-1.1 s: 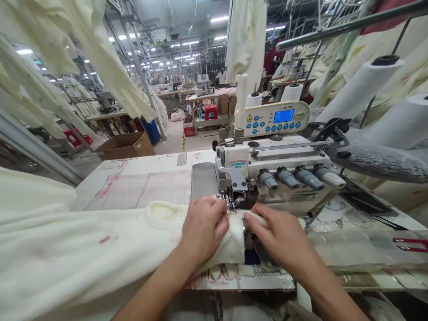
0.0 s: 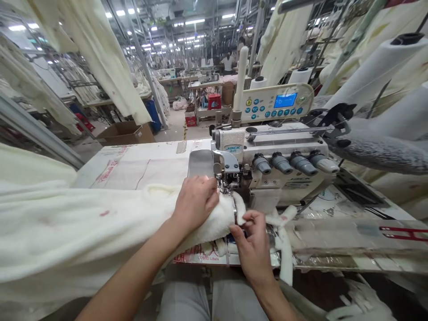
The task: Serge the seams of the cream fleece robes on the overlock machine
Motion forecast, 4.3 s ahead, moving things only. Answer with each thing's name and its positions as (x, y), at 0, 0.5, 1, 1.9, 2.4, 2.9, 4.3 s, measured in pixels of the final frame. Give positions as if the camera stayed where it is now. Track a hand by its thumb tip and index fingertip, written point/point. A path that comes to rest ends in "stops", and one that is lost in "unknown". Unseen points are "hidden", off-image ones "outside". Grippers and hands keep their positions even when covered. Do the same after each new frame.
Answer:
cream fleece robe: (94, 227) (96, 230) (98, 237) (97, 234) (99, 238) (106, 230) (98, 229)
left hand: (215, 190)/(214, 195) (217, 200)/(227, 194) (219, 213)/(229, 205) (234, 240)/(239, 245) (231, 216)/(234, 199) (235, 223)/(234, 198) (202, 225)/(218, 205)
right hand: (231, 223)/(242, 220) (238, 224)/(230, 197) (237, 225)/(232, 204) (238, 216)/(242, 224) (234, 222)/(233, 224) unknown

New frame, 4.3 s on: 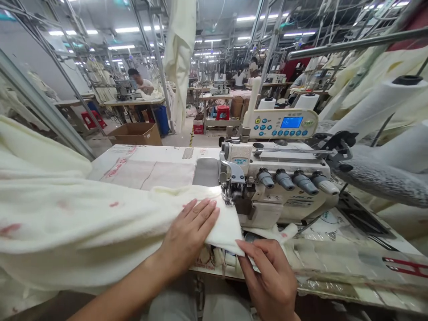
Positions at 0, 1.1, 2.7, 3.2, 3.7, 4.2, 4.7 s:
cream fleece robe: (100, 223) (79, 204) outside stops
cream fleece robe: hidden hidden hidden outside outside outside (62, 230)
left hand: (204, 230)/(220, 212) (209, 175)/(216, 175) unknown
right hand: (246, 249)/(239, 242) (248, 231)/(245, 227) unknown

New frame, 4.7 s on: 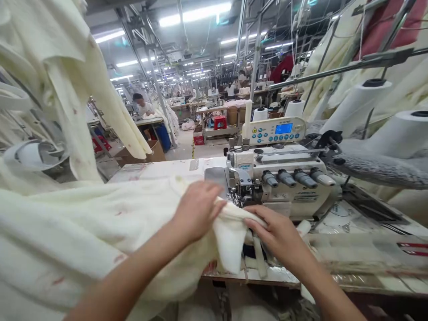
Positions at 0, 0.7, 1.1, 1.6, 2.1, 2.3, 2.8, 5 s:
cream fleece robe: (107, 241) (134, 234) (134, 229) (128, 235) (138, 227) (149, 224) (147, 218) (120, 228)
left hand: (217, 195)/(215, 185) (229, 206)/(232, 208) (227, 202)/(232, 206) (233, 201)/(231, 204) (234, 202)/(232, 205) (231, 200)/(232, 203) (228, 195)/(225, 198) (221, 192)/(226, 191)
right hand: (248, 216)/(243, 214) (250, 207)/(252, 213) (258, 210)/(256, 207) (244, 228)/(246, 246) (257, 238)/(245, 216) (260, 236)/(245, 212) (258, 225)/(241, 211) (258, 226)/(252, 223)

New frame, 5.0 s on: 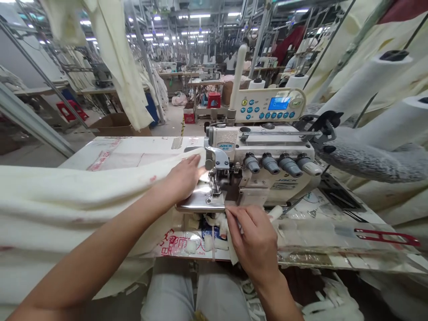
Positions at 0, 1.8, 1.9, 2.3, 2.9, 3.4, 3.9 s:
cream fleece robe: (74, 210) outside outside outside outside outside hidden
cream fleece robe: hidden outside outside outside (6, 271) (55, 222) (89, 215)
left hand: (198, 173)/(204, 173) outside outside outside (100, 165)/(112, 159) (207, 194)/(207, 197) (203, 189)/(207, 194)

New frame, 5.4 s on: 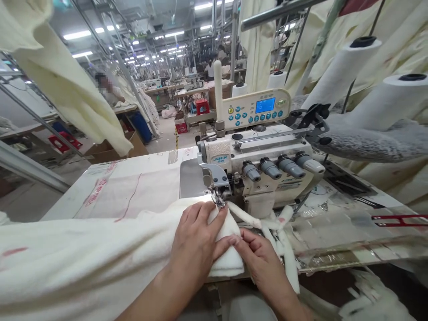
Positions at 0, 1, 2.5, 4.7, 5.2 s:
cream fleece robe: (94, 263) (80, 269) (70, 245) outside outside
left hand: (230, 236)/(227, 208) (226, 254)/(234, 251) (198, 163)/(195, 159) unknown
right hand: (229, 239)/(228, 245) (232, 253)/(236, 218) (237, 234)/(231, 229) unknown

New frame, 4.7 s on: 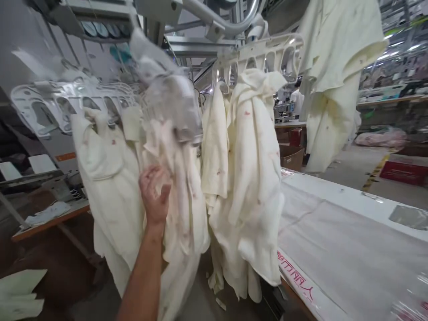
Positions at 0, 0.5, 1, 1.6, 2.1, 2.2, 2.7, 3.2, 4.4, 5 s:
cream fleece robe: (177, 205) (226, 223) (249, 251) (300, 248) (295, 234) (307, 232) (314, 234) (331, 239) (346, 249) (373, 255)
left hand: (178, 181)/(168, 171) (224, 204)/(223, 195) (247, 198)/(243, 190) outside outside/(418, 231) outside unknown

